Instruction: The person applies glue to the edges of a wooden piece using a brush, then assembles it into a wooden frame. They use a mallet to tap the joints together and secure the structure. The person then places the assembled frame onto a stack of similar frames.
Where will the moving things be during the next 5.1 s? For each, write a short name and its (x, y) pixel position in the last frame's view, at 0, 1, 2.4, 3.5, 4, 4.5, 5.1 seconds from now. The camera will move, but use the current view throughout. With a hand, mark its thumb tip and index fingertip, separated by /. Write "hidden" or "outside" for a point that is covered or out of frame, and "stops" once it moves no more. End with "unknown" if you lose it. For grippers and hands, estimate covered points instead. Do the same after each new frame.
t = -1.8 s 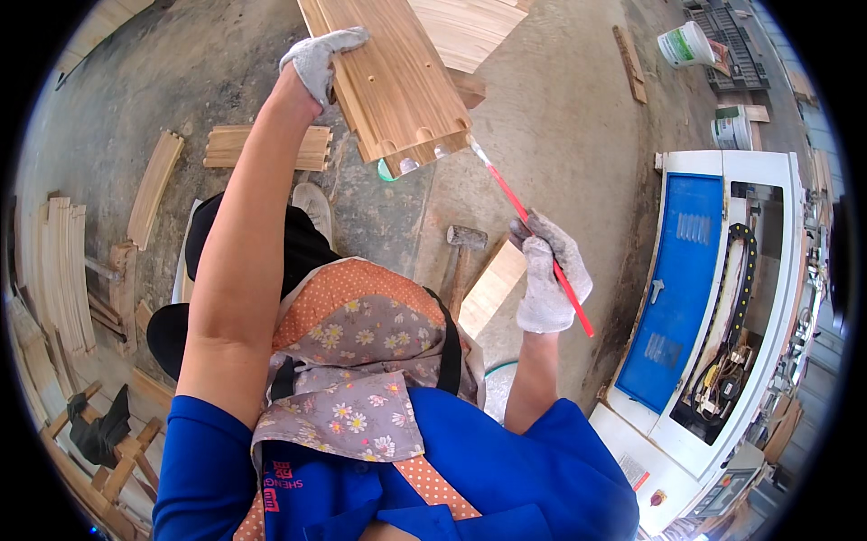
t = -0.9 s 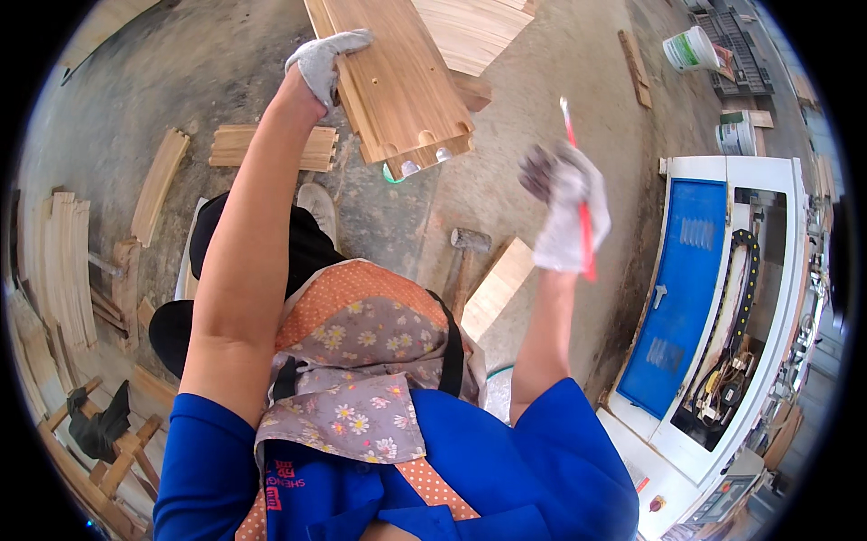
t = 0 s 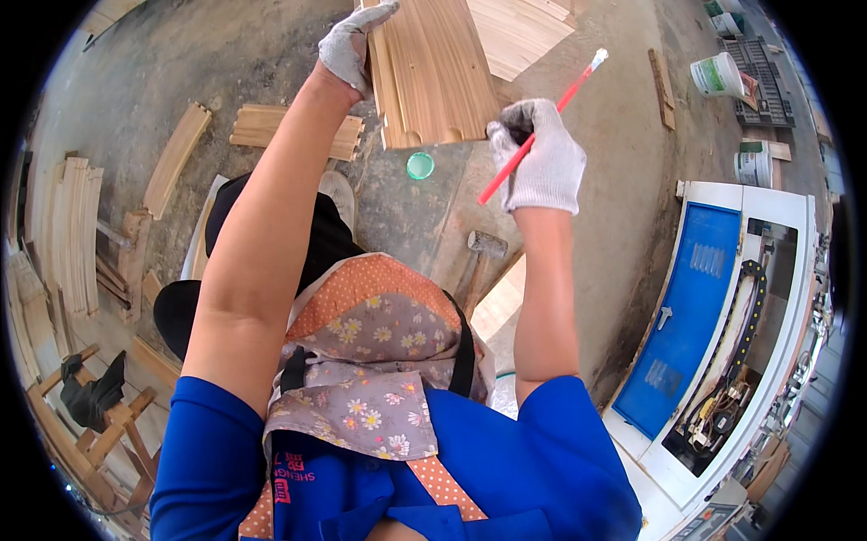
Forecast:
red-handled glue brush: (545, 126) (450, 182) (541, 229) (561, 243) (553, 247) (516, 271) (496, 259)
long dovetailed wooden board: (431, 65) (444, 89) (450, 83) stops
left hand: (373, 12)/(393, 8) (411, 19)/(435, 25) (407, 17)/(417, 14) (408, 19)/(414, 17) (400, 20)/(411, 17) (412, 20)/(417, 19) (418, 21)/(422, 20)
right hand: (500, 126)/(511, 116) (448, 172)/(440, 179) (563, 263)/(553, 245) (563, 271)/(563, 250) (546, 272)/(545, 259) (540, 308)/(535, 287) (496, 293)/(498, 275)

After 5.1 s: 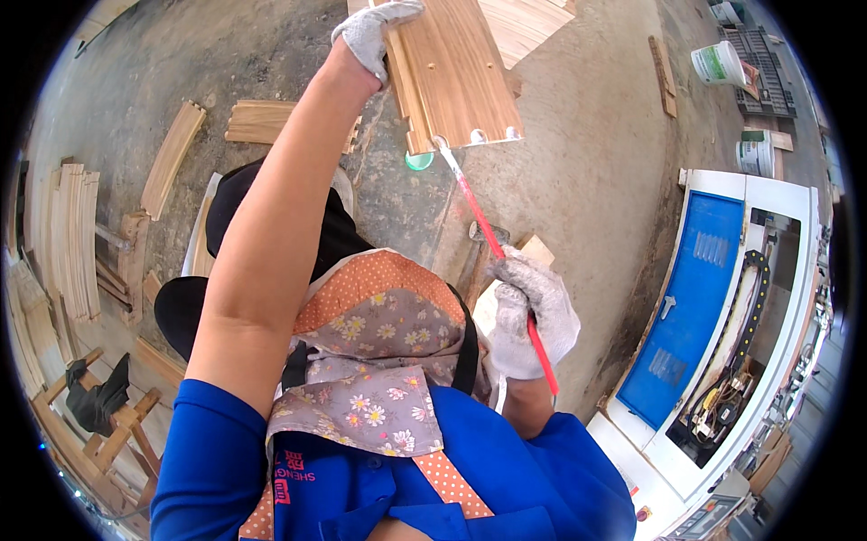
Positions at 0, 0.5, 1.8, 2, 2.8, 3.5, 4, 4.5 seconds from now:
red-handled glue brush: (501, 257) (486, 271) (491, 179) hidden hidden (451, 191) stops
long dovetailed wooden board: (451, 68) (451, 67) (460, 62) (443, 31) (433, 3) outside (201, 24) (210, 75)
long dovetailed wooden board: hidden hidden hidden outside outside (129, 182) (122, 378) hidden
left hand: (413, 8)/(417, 7) (417, 9)/(418, 8) (430, 14)/(436, 15) (419, 19)/(415, 15) (382, 10)/(411, 10) (45, 230)/(50, 220) (124, 415)/(122, 410) (88, 412)/(86, 404)
right hand: (500, 288)/(502, 270) (496, 291)/(497, 274) (453, 176)/(448, 182) (466, 188)/(452, 200) (471, 56)/(479, 47) outside (182, 107)/(189, 68) (197, 136)/(210, 113)

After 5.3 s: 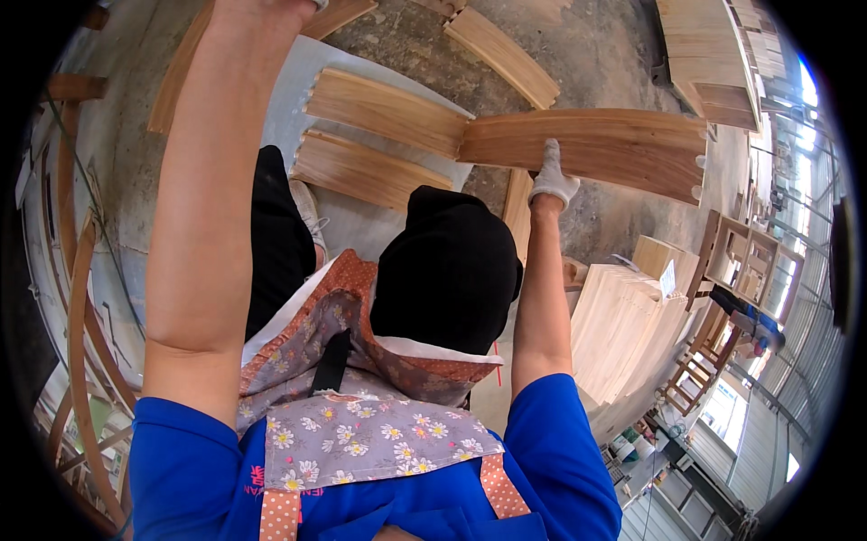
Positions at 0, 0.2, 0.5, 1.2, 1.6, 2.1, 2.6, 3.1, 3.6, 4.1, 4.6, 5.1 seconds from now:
long dovetailed wooden board: (585, 146) (584, 142) (576, 155) (573, 126) (557, 121) stops
long dovetailed wooden board: hidden hidden hidden outside outside (216, 10) (220, 13) (205, 24) (231, 7) (252, 17) (264, 10) outside
wooden-handled mallet: (474, 386) (474, 386) (474, 386) (474, 386) (474, 386) (474, 386) (474, 386) (474, 386) (474, 386) (513, 349) (558, 301) hidden
left hand: outside outside outside outside outside (265, 52)/(252, 47) (268, 58)/(253, 55) (239, 50)/(233, 52) outside (249, 1)/(233, 4) outside/(260, 10) outside/(302, 6)
right hand: (552, 141)/(557, 145) (549, 136)/(554, 141) (525, 147)/(540, 146) (510, 141)/(521, 142) (528, 201)/(537, 189) (428, 339)/(431, 335) (417, 343)/(422, 342) (402, 354)/(409, 360) (387, 353)/(379, 357) (408, 352)/(407, 353) (532, 319)/(539, 307) unknown

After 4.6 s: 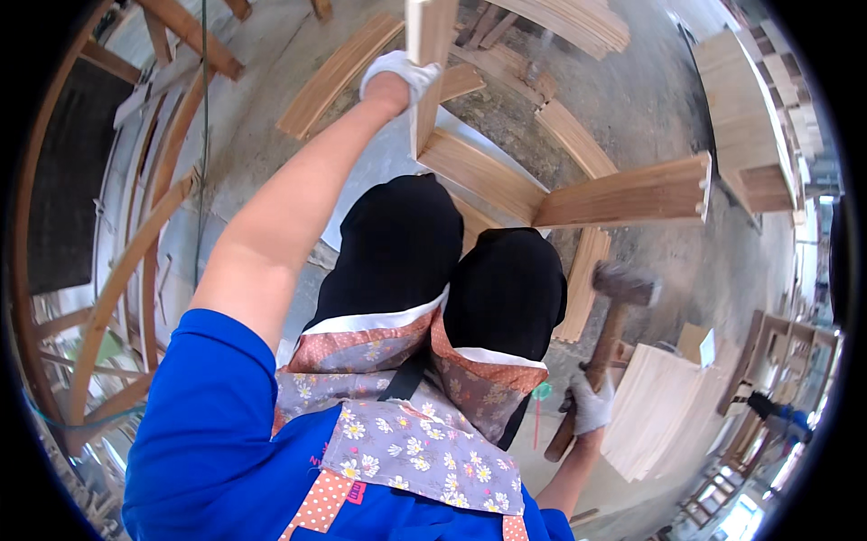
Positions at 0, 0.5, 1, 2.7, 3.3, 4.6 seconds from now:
long dovetailed wooden board: (626, 196) (626, 196) (626, 196) (654, 166) (581, 191) (581, 191)
long dovetailed wooden board: (428, 68) (446, 36) (452, 35) (423, 51) stops
short dovetailed wooden board: (473, 220) (473, 220) (473, 220) (473, 220) (464, 225) (722, 243)
wooden-handled mallet: (601, 354) (735, 150) (613, 75) (711, 267) (522, 335) (522, 335)
left hand: (437, 64)/(412, 66) (457, 70)/(443, 75) (456, 76)/(437, 78) (649, 189)/(636, 160) (444, 261)/(476, 226) (558, 214)/(587, 74)
right hand: (576, 372)/(583, 365) (702, 59)/(693, 77) (591, 79)/(604, 92) (700, 266)/(698, 271) (503, 363)/(522, 360) (690, 382)/(689, 369)

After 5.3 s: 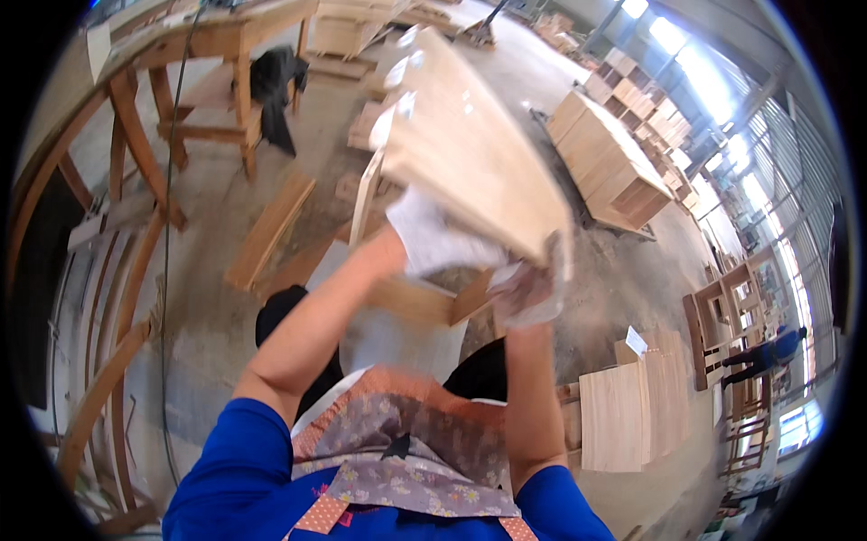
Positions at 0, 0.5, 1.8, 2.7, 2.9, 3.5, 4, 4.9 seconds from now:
short dovetailed wooden board: (474, 149) (459, 188) (523, 214) (505, 209) (503, 211) (506, 208) (498, 205) (483, 201)
wooden-handled mallet: (473, 413) (473, 413) (473, 413) (473, 413) (454, 421) (495, 391) (588, 278) (586, 275)
left hand: (472, 248)/(471, 191) (338, 157)/(346, 160) (484, 242)/(503, 181) (466, 229)/(493, 187) (464, 228)/(493, 188) (466, 225)/(495, 188) (471, 223)/(501, 191) (473, 215)/(502, 190)
right hand: (558, 238)/(526, 215) (521, 224)/(509, 221) (525, 265)/(551, 250) (493, 361)/(496, 362) (443, 445)/(456, 451) (480, 410)/(476, 409) (568, 309)/(571, 310) (570, 317)/(573, 316)

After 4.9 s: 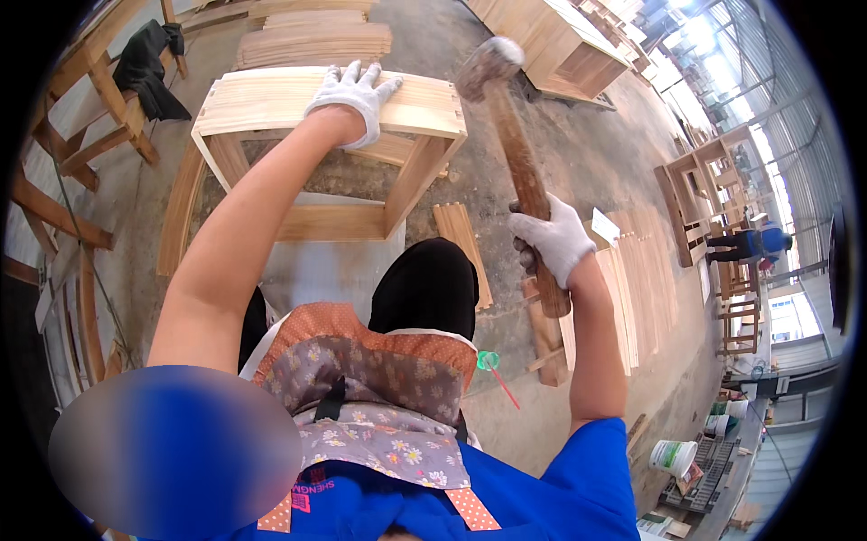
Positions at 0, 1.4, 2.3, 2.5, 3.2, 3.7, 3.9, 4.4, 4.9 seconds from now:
wooden-handled mallet: (520, 162) (511, 166) (542, 137) (507, 156) (513, 136) (516, 161) (539, 138) (515, 181) (555, 134)
right hand: (510, 219)/(517, 216) (511, 222)/(518, 218) (537, 196)/(543, 193) (514, 213)/(521, 209) (510, 181)/(518, 180) (515, 216)/(521, 213) (520, 211)/(527, 209) (519, 248)/(528, 245) (532, 200)/(540, 197)

